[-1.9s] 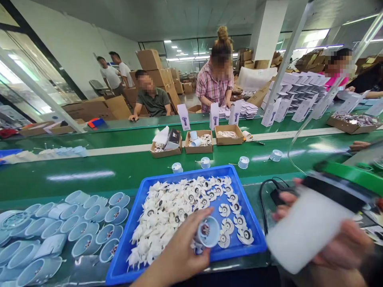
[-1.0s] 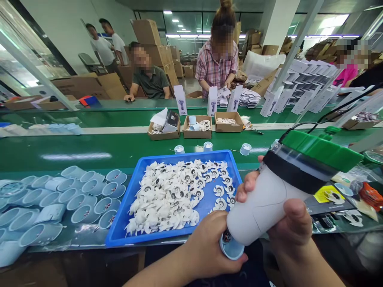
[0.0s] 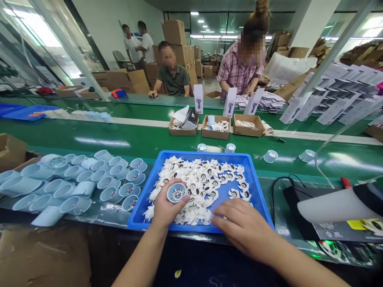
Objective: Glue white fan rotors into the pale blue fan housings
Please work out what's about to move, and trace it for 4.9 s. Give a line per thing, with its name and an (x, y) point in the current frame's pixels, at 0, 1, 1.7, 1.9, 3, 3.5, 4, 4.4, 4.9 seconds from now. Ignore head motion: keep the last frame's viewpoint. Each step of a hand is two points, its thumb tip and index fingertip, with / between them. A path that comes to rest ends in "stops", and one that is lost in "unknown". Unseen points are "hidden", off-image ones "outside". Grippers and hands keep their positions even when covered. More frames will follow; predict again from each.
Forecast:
white glue bottle with green lid: (344, 205) (344, 205) (344, 205) (344, 205) hidden hidden (347, 227) (322, 207) (334, 201)
pale blue fan housing: (177, 193) (196, 215) (221, 225) (214, 209) hidden (200, 147) stops
pale blue fan housing: (138, 165) (138, 165) (138, 165) (138, 165) (138, 165) (133, 151) (217, 229) (245, 253) (237, 234)
white fan rotor: hidden (230, 220) (212, 214) (208, 213) hidden hidden hidden hidden hidden
left hand: (189, 194)/(180, 181) (202, 227)/(199, 198) (221, 229)/(225, 214) (216, 222)/(212, 196) (188, 140)/(184, 136) (139, 153)/(131, 145) (216, 240)/(232, 218) (278, 282)/(261, 235) (247, 253)/(242, 218)
right hand: (213, 222)/(207, 219) (236, 223)/(225, 212) (217, 228)/(215, 226) (253, 227)/(246, 215) unknown

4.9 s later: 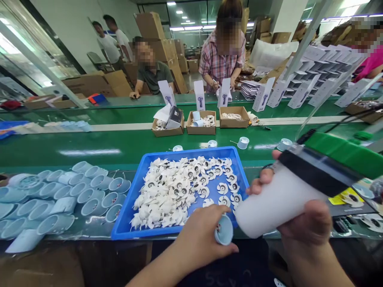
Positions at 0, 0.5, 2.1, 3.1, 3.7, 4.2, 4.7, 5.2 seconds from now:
white glue bottle with green lid: (299, 187) (319, 186) (319, 186) (319, 186) hidden hidden (311, 212) (295, 214)
pale blue fan housing: (223, 230) (171, 198) (192, 239) (178, 160) (173, 152) stops
pale blue fan housing: (114, 214) (114, 214) (114, 214) (114, 214) (114, 214) (108, 221) (206, 240) (235, 261)
white fan rotor: hidden hidden (210, 231) (179, 158) hidden hidden hidden hidden
left hand: (231, 247)/(225, 213) (183, 198)/(174, 188) (199, 255)/(195, 220) (182, 167)/(177, 153) (129, 177)/(125, 177) (111, 223)/(102, 219) (217, 263)/(213, 222) (250, 281)/(241, 253)
right hand: (327, 208)/(286, 156) (218, 220)/(208, 216) (216, 233)/(207, 223) unknown

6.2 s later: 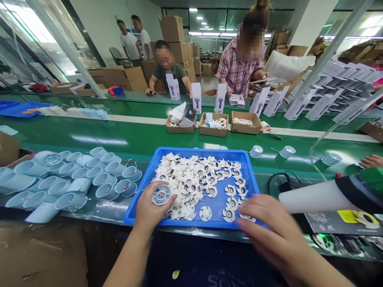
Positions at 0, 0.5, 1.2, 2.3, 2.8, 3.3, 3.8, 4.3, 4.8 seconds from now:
white glue bottle with green lid: (332, 195) (332, 195) (332, 195) hidden hidden hidden (333, 212) (334, 208) (339, 219)
pale blue fan housing: (162, 195) (152, 195) (204, 236) (184, 142) stops
pale blue fan housing: (132, 173) (132, 173) (132, 173) (132, 173) (126, 178) (191, 212) (253, 259) (253, 258) (171, 190)
white fan rotor: (205, 213) (206, 208) (223, 226) hidden hidden hidden hidden hidden hidden
left hand: (175, 193)/(166, 185) (170, 195)/(159, 185) (214, 253)/(212, 217) (180, 135)/(177, 130) (133, 178)/(126, 173) (189, 218)/(185, 192) (261, 276)/(256, 243) (257, 286)/(253, 228) (181, 191)/(172, 180)

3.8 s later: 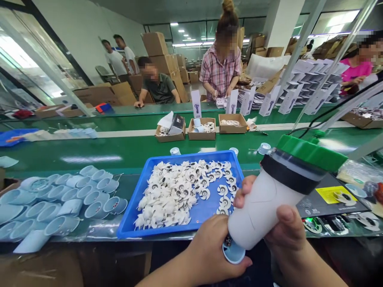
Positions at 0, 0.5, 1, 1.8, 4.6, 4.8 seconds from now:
white glue bottle with green lid: (275, 194) (282, 191) (280, 199) (280, 199) (285, 196) (261, 186)
pale blue fan housing: (233, 250) (233, 248) (159, 198) (149, 213) (171, 150) (171, 150)
pale blue fan housing: (114, 205) (114, 205) (114, 205) (114, 205) (205, 229) (224, 244)
left hand: (249, 267)/(242, 237) (245, 277)/(239, 223) (171, 199)/(162, 189) (170, 216)/(158, 200) (199, 240)/(211, 214) (241, 261)/(234, 231)
right hand: (283, 212)/(248, 189) (299, 199)/(265, 180) (214, 220)/(210, 213) (194, 207)/(195, 206) (306, 193)/(262, 165) (281, 196)/(249, 155)

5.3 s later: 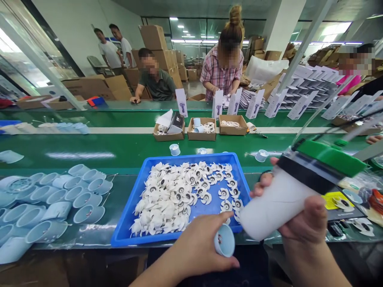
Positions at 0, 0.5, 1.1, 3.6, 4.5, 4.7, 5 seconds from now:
white glue bottle with green lid: (290, 190) (300, 182) hidden (284, 191) (302, 197) (306, 199) (306, 199)
pale blue fan housing: (224, 240) (157, 208) (140, 213) (170, 153) stops
pale blue fan housing: (89, 214) (89, 214) (89, 214) (216, 241) (165, 209) (171, 211) (167, 210)
left hand: (233, 265)/(231, 218) (173, 206)/(164, 196) (161, 215)/(144, 200) (226, 263)/(221, 223) (182, 210)/(175, 196) (182, 211)/(174, 198) (178, 211)/(170, 198)
right hand: (323, 200)/(281, 162) (207, 224)/(197, 220) (187, 222)/(186, 217) (307, 201)/(262, 160) unknown

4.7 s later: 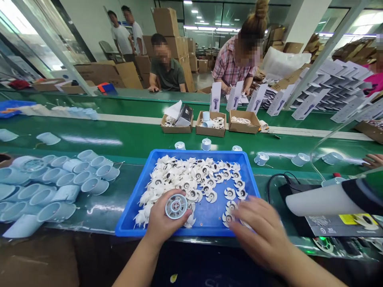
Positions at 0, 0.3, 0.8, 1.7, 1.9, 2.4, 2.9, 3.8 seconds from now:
pale blue fan housing: (176, 206) (167, 207) (163, 208) (191, 234) (198, 230) (207, 227) (190, 202) (197, 238)
white fan rotor: hidden hidden (213, 219) (215, 221) (219, 222) (226, 233) (217, 247) (220, 256)
left hand: (187, 208)/(180, 194) (183, 208)/(176, 194) (183, 212)/(176, 196) (202, 242)/(204, 215) (205, 239)/(208, 214) (201, 232)/(223, 220) (181, 205)/(201, 186) (201, 243)/(218, 232)
right hand: (223, 213)/(218, 207) (207, 194)/(207, 186) (220, 220)/(210, 223) (220, 221)/(212, 215) (223, 225)/(216, 216) (229, 237)/(220, 227) (221, 255)/(217, 246) (227, 260)/(219, 245)

